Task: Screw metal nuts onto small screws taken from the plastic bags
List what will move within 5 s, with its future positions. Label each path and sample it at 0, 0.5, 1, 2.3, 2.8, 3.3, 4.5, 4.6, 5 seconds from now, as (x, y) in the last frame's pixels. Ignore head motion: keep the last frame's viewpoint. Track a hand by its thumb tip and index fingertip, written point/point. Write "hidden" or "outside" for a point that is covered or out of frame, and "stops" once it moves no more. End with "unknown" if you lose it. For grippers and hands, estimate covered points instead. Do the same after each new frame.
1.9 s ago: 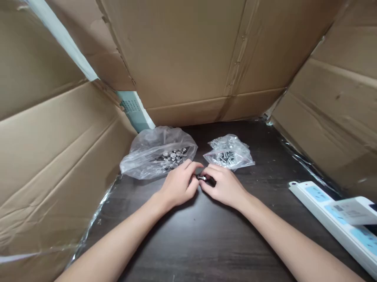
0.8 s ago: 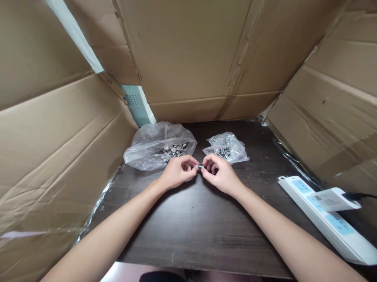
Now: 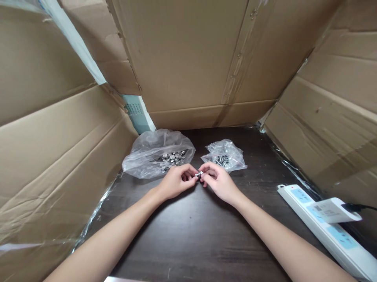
left hand: (197, 179)/(199, 177) (193, 177)/(195, 174) (193, 175)/(195, 173) (196, 177)/(196, 159) unknown

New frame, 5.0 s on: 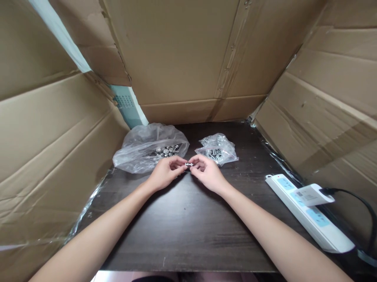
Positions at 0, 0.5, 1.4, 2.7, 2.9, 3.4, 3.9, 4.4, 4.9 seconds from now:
right hand: (189, 169)/(189, 165) (192, 156)/(192, 170) (194, 167)/(190, 165) (192, 168)/(191, 165) (190, 167)/(190, 167) (189, 165)/(189, 170) (189, 165)/(189, 169) (191, 167)/(190, 166) (192, 169)/(189, 165)

